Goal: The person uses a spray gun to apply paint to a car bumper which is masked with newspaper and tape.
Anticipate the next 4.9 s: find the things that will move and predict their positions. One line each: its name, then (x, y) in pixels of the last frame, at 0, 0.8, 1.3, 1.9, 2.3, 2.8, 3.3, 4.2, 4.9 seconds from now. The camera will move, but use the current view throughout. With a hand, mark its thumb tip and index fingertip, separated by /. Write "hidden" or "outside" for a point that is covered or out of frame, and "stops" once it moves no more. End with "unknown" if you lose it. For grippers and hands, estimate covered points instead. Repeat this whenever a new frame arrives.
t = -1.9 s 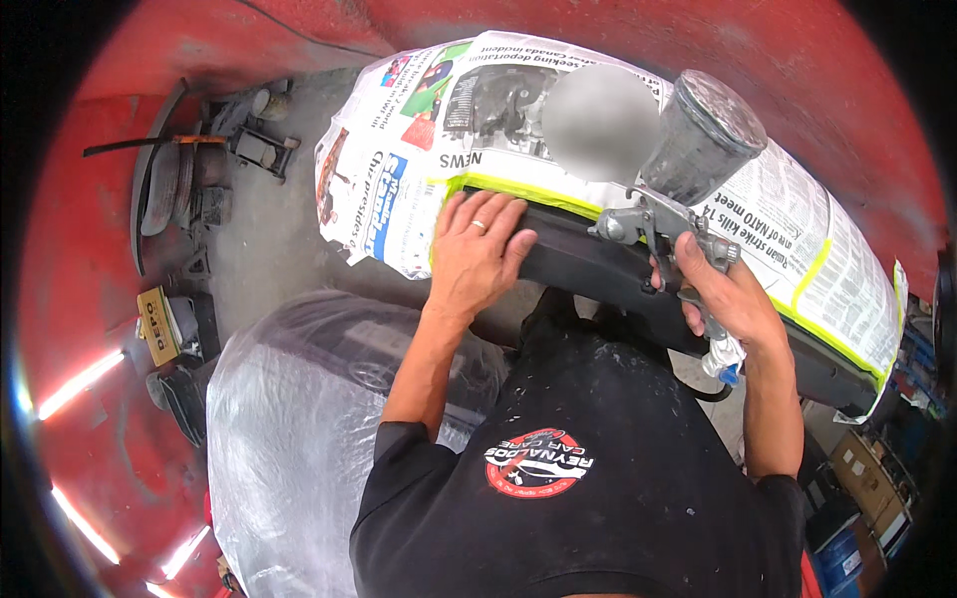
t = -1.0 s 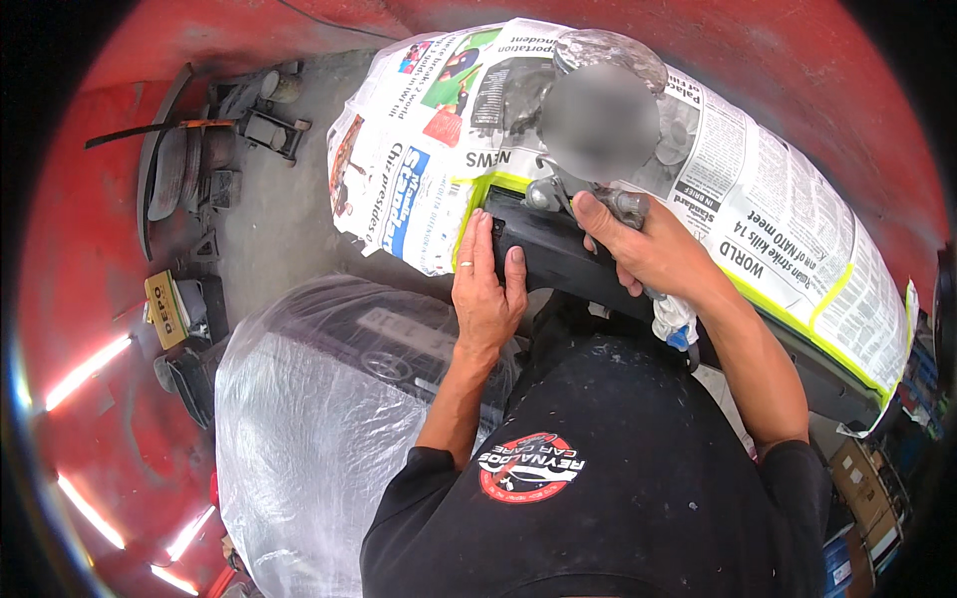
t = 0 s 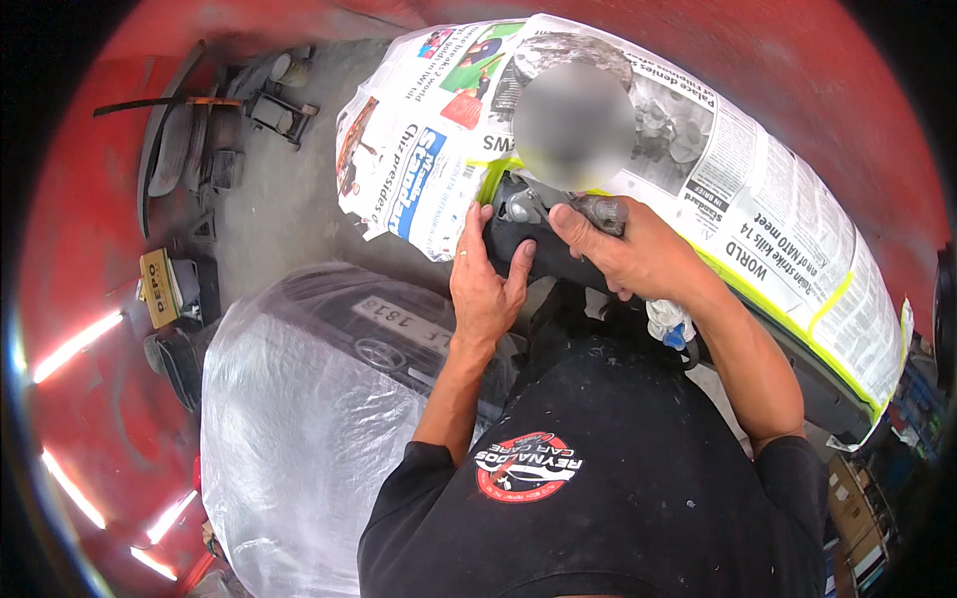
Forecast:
metal spray gun with paint cup: (568, 197) (589, 180) (745, 253) (775, 317) (798, 304) (719, 229) (634, 169) (568, 138) (515, 200)
left hand: (526, 246)/(472, 202) (524, 239)/(484, 202) (528, 224)/(497, 207) (684, 307)/(686, 262) (688, 306)/(692, 269) (571, 229)/(546, 186) (541, 264)/(486, 230) (514, 265)/(479, 250) (482, 254)/(495, 241)
right hand: (547, 205)/(566, 217) (564, 209)/(580, 223) (741, 276)/(717, 301) (768, 353)/(741, 366) (804, 319)/(767, 338) (707, 248)/(696, 279) (608, 182)/(611, 207) (539, 156)/(569, 186) (496, 249)/(556, 261)

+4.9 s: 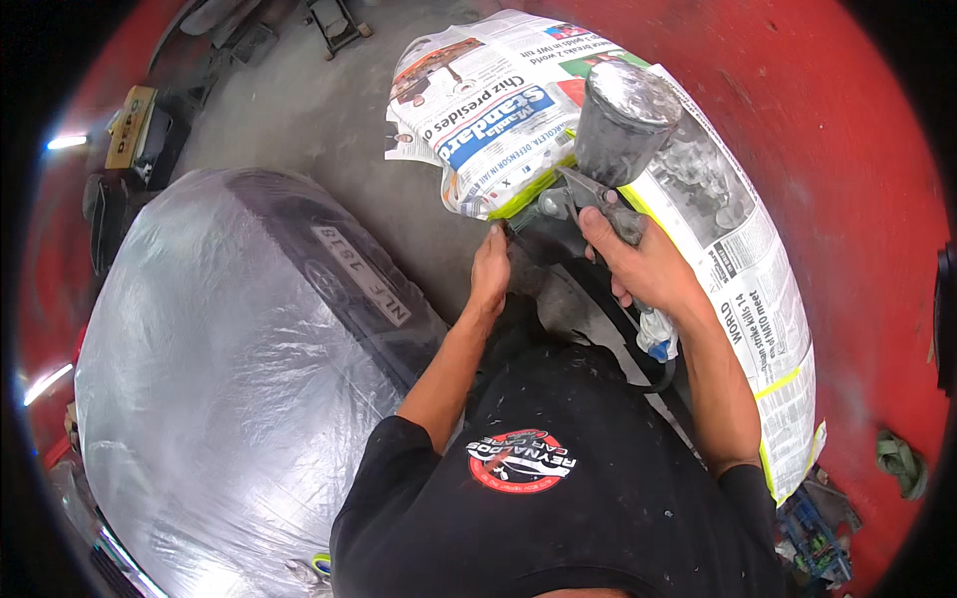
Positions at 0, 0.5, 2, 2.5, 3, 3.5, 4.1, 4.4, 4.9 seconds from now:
metal spray gun with paint cup: (603, 182) (627, 151) (639, 165) (636, 137) (605, 155) (676, 173) (654, 203) (641, 226) (692, 246)
left hand: (493, 224)/(502, 221) (509, 218)/(516, 215) (557, 234)/(528, 204) (561, 239)/(519, 212) (560, 239)/(521, 210) (599, 200)/(591, 167) (564, 259)/(522, 222) (532, 256)/(497, 228) (624, 231)/(636, 199)
right hand: (578, 210)/(596, 252) (618, 163)/(627, 207) (626, 183)/(631, 214) (624, 145)/(633, 180) (577, 179)/(601, 210) (668, 191)/(658, 225) (642, 219)/(640, 255) (619, 260)/(626, 283) (686, 272)/(663, 297)

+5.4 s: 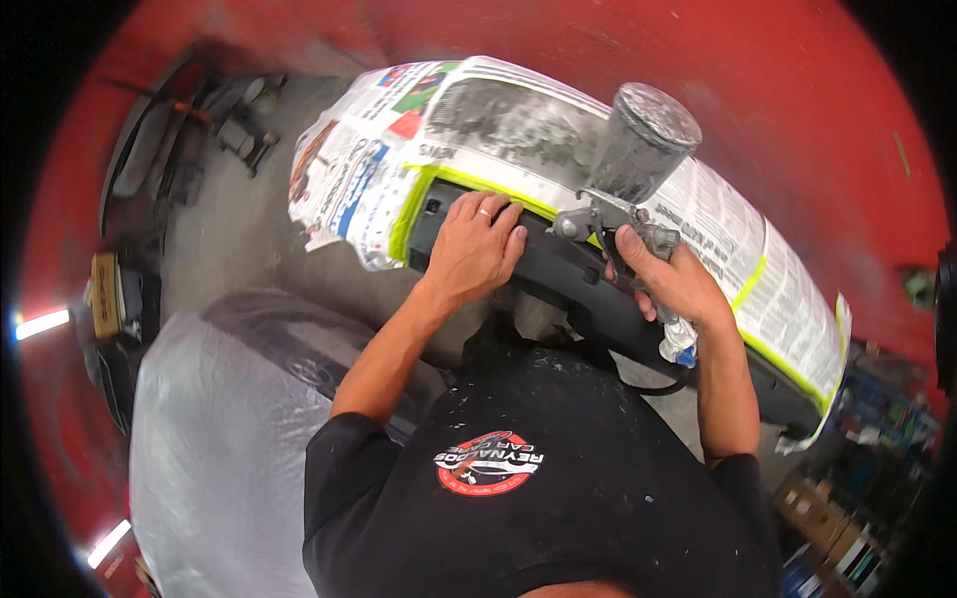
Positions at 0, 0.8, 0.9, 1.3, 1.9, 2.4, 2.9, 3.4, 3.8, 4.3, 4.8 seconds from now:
metal spray gun with paint cup: (621, 206) (768, 427) (766, 440) (762, 460) (721, 404) (759, 425) (730, 414) (685, 365) (626, 321) (568, 323) (599, 350)
left hand: (519, 230)/(517, 207) (695, 333)/(707, 308) (720, 353)/(735, 328) (772, 392)/(790, 370) (555, 247)/(549, 211) (692, 326)/(707, 297) (710, 356)/(734, 331) (584, 271)/(579, 244) (500, 269)/(475, 228) (460, 272)/(450, 262) (449, 260)/(453, 252)
right hand: (619, 223)/(619, 268) (761, 444)/(730, 452) (759, 450)/(730, 453) (755, 468)/(726, 472) (699, 452)/(677, 428) (748, 448)/(721, 432) (713, 439)/(690, 430) (674, 390)/(641, 385) (619, 358)/(583, 351) (552, 374)/(553, 355) (577, 390)/(566, 379)

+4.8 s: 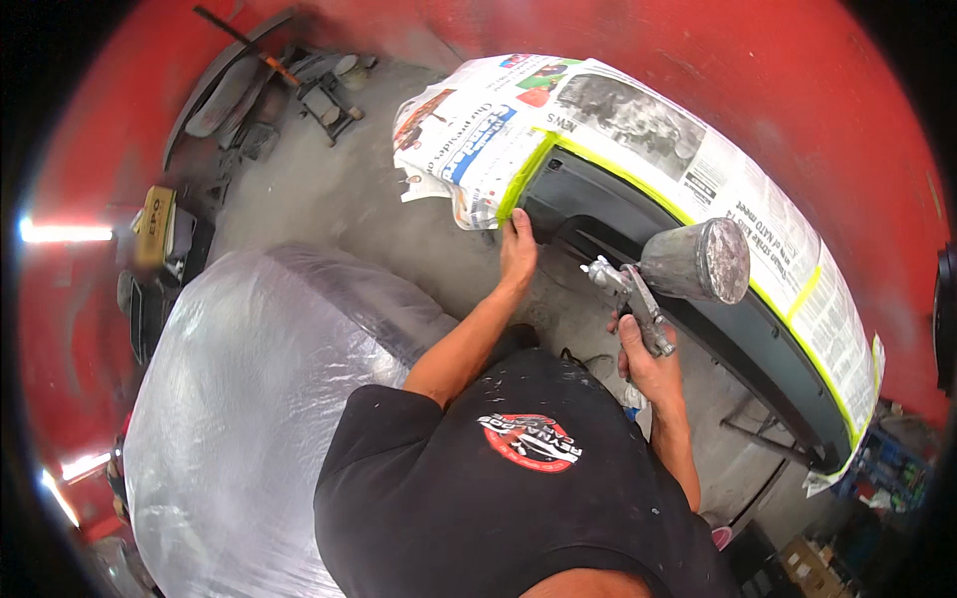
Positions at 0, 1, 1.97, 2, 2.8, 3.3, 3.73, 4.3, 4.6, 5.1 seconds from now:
metal spray gun with paint cup: (648, 284) (604, 263) (712, 443) (711, 445) (685, 422) (690, 428) (684, 419) (697, 440) (696, 447) (676, 455)
left hand: (517, 210)/(519, 214) (539, 228)/(527, 198) (581, 223)/(650, 187) (590, 228)/(665, 197) (612, 287)/(602, 267) (650, 319)/(642, 292) (570, 241)/(607, 183) (562, 254)/(566, 211) (632, 326)/(660, 335) (733, 327)/(750, 343)
right hand: (625, 314)/(613, 318) (565, 298)/(574, 295) (696, 442)/(676, 421) (697, 446)/(677, 425) (658, 424)/(641, 410) (663, 432)/(647, 415) (656, 427)/(637, 413) (673, 435)/(653, 423) (679, 442)/(657, 427) (670, 446)/(649, 430)

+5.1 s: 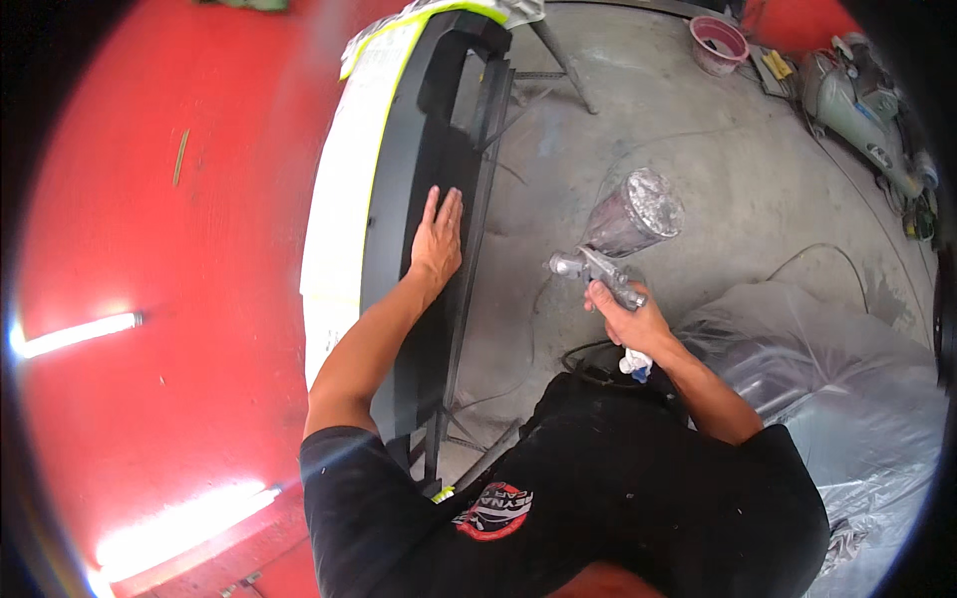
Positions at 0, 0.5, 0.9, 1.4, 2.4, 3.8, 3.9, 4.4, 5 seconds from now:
metal spray gun with paint cup: (606, 254) (561, 236) (523, 239) (478, 219) (474, 260) (440, 199) (451, 189) (431, 209) (442, 210)
left hand: (454, 237)/(461, 203) (436, 243)/(436, 206) (422, 274)/(428, 241) (428, 252)/(443, 218) (445, 340)/(448, 316) (424, 318)/(454, 337) (409, 377)/(442, 387) (425, 380)/(441, 398) (384, 368)/(382, 391)
right hand: (589, 284)/(589, 303) (546, 260)/(548, 284) (505, 267)/(516, 291) (464, 255)/(475, 264) (482, 301)/(503, 305) (476, 201)/(490, 205) (481, 193)/(496, 198) (458, 218)/(477, 220) (465, 224)/(488, 225)

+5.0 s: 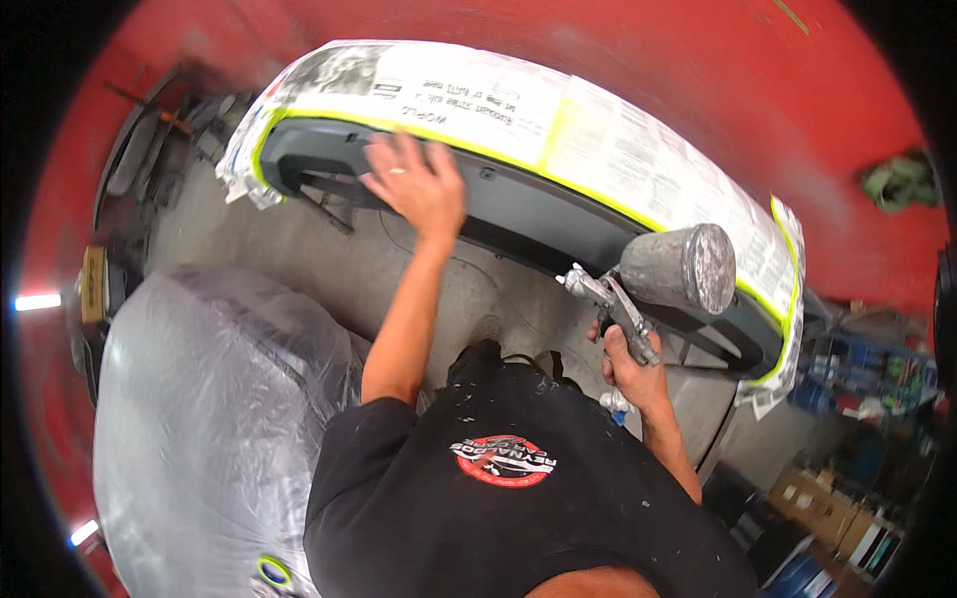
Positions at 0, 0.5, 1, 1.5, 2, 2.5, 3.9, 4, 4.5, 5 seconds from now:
metal spray gun with paint cup: (625, 293) (723, 384) (607, 358) (736, 429) (742, 452) (739, 445) (737, 432) (736, 433) (737, 435) (738, 445)
left hand: (443, 155)/(412, 143) (704, 342)/(737, 305) (458, 251)/(479, 161) (715, 322)/(761, 298) (715, 349)/(738, 362) (671, 358)/(687, 351) (650, 303)/(661, 265) (642, 303)/(653, 274) (640, 306)/(656, 279) (671, 293)/(707, 270)
right hand: (607, 325)/(594, 330) (701, 393)/(677, 385) (589, 391)/(587, 379) (724, 433)/(701, 426) (736, 453)/(716, 449) (735, 449)/(712, 442) (724, 438)/(703, 435) (721, 440)/(703, 436) (720, 444)/(704, 438) (722, 452)/(705, 449)

